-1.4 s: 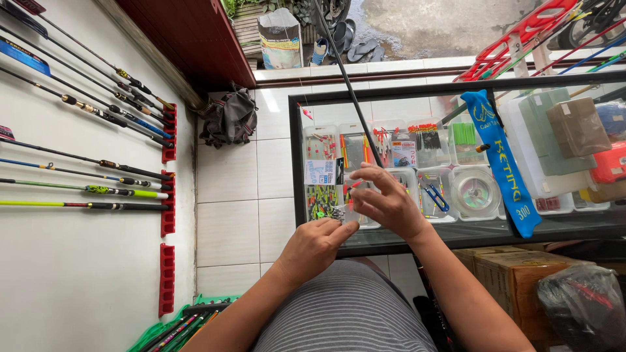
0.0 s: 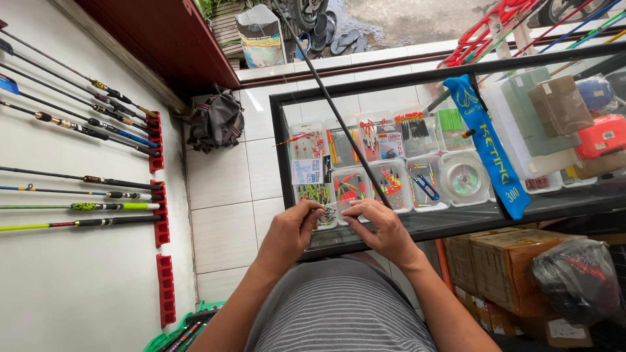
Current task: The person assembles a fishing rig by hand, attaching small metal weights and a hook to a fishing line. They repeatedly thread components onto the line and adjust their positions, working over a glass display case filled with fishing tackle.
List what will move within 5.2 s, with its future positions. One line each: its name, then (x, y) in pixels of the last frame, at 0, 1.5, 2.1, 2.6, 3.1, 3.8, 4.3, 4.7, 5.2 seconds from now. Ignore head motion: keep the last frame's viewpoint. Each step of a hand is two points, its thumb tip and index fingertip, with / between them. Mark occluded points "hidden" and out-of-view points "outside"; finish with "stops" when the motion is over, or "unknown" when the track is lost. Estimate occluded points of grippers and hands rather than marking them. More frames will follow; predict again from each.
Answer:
small clear plastic tackle packet: (390, 146) (390, 146) (392, 146) (366, 170) (335, 198) (334, 205) (324, 215) (320, 218) (321, 205)
fishing line with red float: (293, 139) (309, 137) (313, 137) (308, 137) stops
left hand: (323, 214)/(325, 212) (341, 166)/(341, 155) (391, 147)/(384, 136) (358, 183)/(362, 183) (321, 199)/(327, 189) (329, 219)/(326, 218) (329, 222)/(319, 187) (321, 212)/(322, 199) (320, 220)/(319, 193)
right hand: (345, 221)/(342, 214) (364, 216)/(361, 214) (353, 222)/(353, 217) (383, 198)/(387, 197) (342, 214)/(351, 189) (342, 213)/(342, 208) (337, 214)/(330, 212) (329, 217)/(330, 202) (324, 219)/(324, 205)

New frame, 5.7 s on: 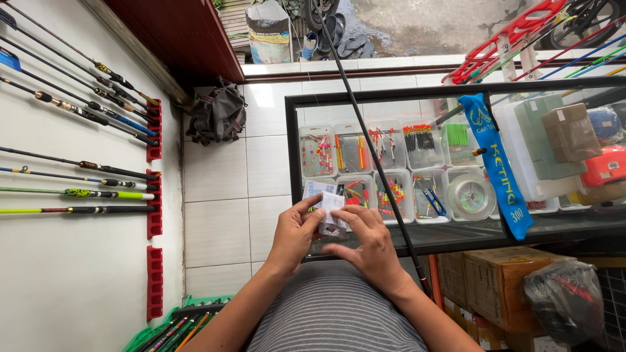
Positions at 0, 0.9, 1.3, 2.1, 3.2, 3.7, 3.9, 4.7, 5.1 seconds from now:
small clear plastic tackle packet: (332, 213) (338, 218) (336, 218) (338, 232) (339, 216) stops
left hand: (322, 211)/(323, 195) (340, 225)/(339, 229) (341, 226)/(335, 229) (335, 231)/(337, 224) (336, 219)/(330, 213) (343, 226)/(339, 216) (337, 222)/(333, 213) (340, 227)/(339, 215) (333, 217)/(331, 207)
right hand: (322, 243)/(332, 212) (349, 208)/(348, 216) (344, 215)/(347, 212) (352, 229)/(343, 230) (335, 224)/(334, 218) (342, 231)/(345, 228) (336, 227)/(340, 222) (341, 232)/(352, 226) (337, 225)/(344, 220)

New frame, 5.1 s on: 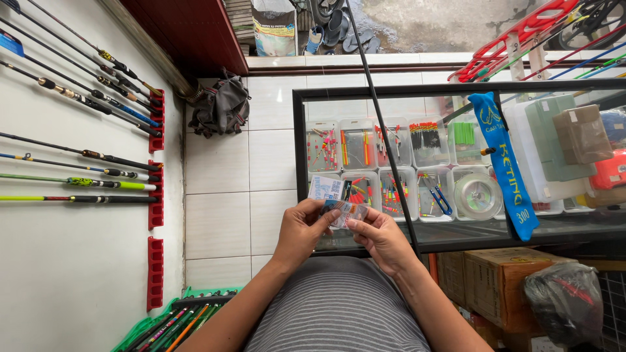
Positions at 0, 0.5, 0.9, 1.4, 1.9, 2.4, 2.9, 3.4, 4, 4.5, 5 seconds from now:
small clear plastic tackle packet: (346, 213) (340, 211) (323, 211) (330, 217) (327, 213) (335, 211) (337, 184) (375, 168) (368, 168) stops
left hand: (339, 213)/(337, 203) (335, 210)/(330, 191) (291, 184)/(320, 180) (295, 188)/(332, 185) (294, 188)/(327, 181) (321, 191)/(329, 180) (326, 173)/(319, 172) (369, 156)/(371, 148) (362, 197)/(362, 194) (351, 220)/(352, 221) (337, 215)/(339, 216)
right hand: (343, 221)/(350, 217) (342, 236)/(343, 215) (319, 243)/(317, 227) (332, 234)/(336, 232) (330, 230)/(329, 231) (343, 220)/(344, 219) (382, 203)/(382, 200) (388, 199)/(400, 193) (366, 200)/(378, 184) (397, 201)/(389, 170) (337, 224)/(335, 214)

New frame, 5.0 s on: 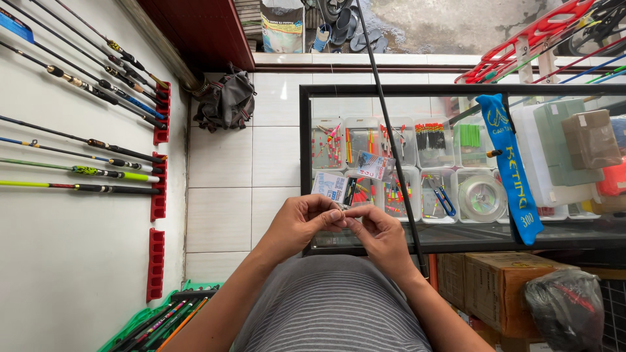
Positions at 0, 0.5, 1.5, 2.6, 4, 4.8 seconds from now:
left hand: (340, 212)/(342, 214) (332, 224)/(332, 220) (339, 239)/(336, 239) (337, 238)/(337, 236) (337, 232)/(341, 225) (340, 234)/(345, 229)
right hand: (339, 221)/(338, 211) (349, 225)/(350, 218) (345, 240)/(343, 235) (349, 241)/(352, 247) (350, 237)/(355, 244) (352, 235)/(355, 245)

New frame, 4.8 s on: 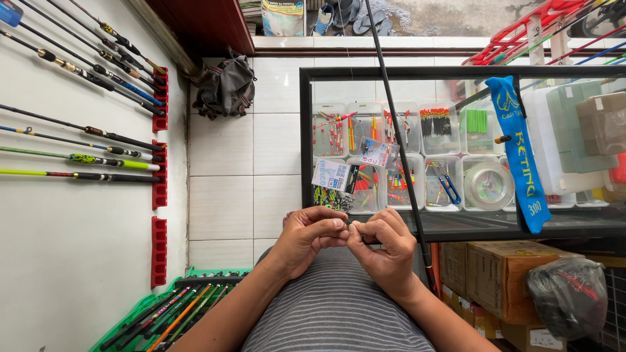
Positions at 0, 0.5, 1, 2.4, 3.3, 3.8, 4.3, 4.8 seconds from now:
long black fishing rod: (393, 111) (393, 111) (393, 111) (393, 111) (393, 111) (393, 111) (390, 111) (408, 101)
fishing line with red float: (343, 117) (343, 118) (341, 117) (337, 119) (326, 116) (328, 116) (307, 127) (310, 110)
left hand: (341, 223)/(346, 217) (338, 226)/(342, 219) (338, 232)/(339, 223) (325, 223)/(328, 222) (329, 234)/(329, 222) (325, 228)/(326, 227) (320, 227)/(321, 229) (336, 214)/(336, 216)
right hand: (353, 224)/(356, 234) (346, 226)/(345, 220) (340, 224)/(341, 223) (333, 229)/(337, 230) (330, 227)/(334, 226) (328, 230)/(329, 228) (401, 182)/(414, 172) (414, 167)/(421, 168)

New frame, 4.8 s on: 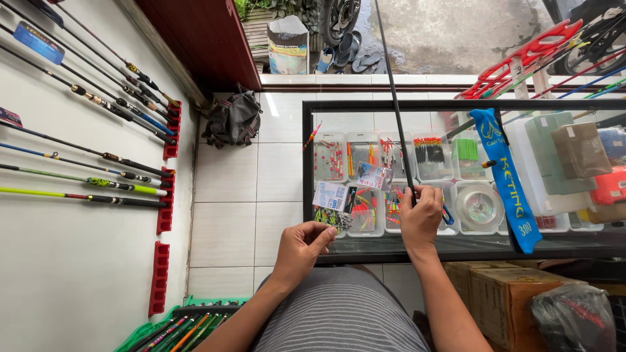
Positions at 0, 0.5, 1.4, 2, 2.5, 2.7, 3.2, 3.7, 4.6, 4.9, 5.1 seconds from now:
fishing line with red float: (312, 136) (317, 113) (323, 118) (320, 119) (315, 118) stops
left hand: (336, 229)/(336, 233) (323, 230)/(325, 236) (328, 233)/(328, 236) (323, 225)/(324, 228) (305, 219)/(308, 221) (309, 221)/(310, 224) (309, 223)/(309, 222) (309, 216)/(310, 212) (300, 213)/(303, 218) stops
right hand: (409, 190)/(415, 190) (417, 181)/(422, 181) (321, 222)/(321, 219) (317, 213)/(319, 214) (336, 239)/(337, 238) (333, 215)/(333, 216) (308, 213)/(310, 214) (316, 222)/(312, 219) (310, 233)/(318, 231) (319, 234)/(330, 234) (322, 233)/(332, 232)

